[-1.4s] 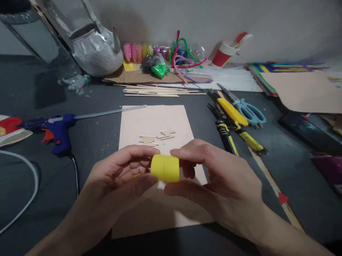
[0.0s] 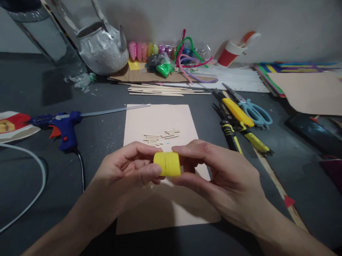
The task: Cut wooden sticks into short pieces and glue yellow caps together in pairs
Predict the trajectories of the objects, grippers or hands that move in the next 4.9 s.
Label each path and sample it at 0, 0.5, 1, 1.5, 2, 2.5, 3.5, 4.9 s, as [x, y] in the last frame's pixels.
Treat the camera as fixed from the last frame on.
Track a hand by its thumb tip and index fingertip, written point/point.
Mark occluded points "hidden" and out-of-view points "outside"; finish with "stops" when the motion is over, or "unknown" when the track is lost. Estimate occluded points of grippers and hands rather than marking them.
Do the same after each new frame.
pair of joined yellow caps: [167, 164] [169, 163] [165, 161] [167, 161] [166, 162] [171, 161] [184, 127] [169, 184]
left hand: [163, 164]/[164, 155] [168, 173]/[160, 147] [160, 160]/[159, 151] [168, 164]/[165, 157] [166, 164]/[164, 156] [164, 161]/[163, 152] [11, 161]/[13, 143] outside
right hand: [171, 180]/[171, 160] [172, 172]/[172, 155] [170, 174]/[169, 153] [172, 175]/[171, 149] [168, 172]/[170, 159] [173, 170]/[174, 154] [186, 132]/[187, 128] [61, 135]/[81, 129]

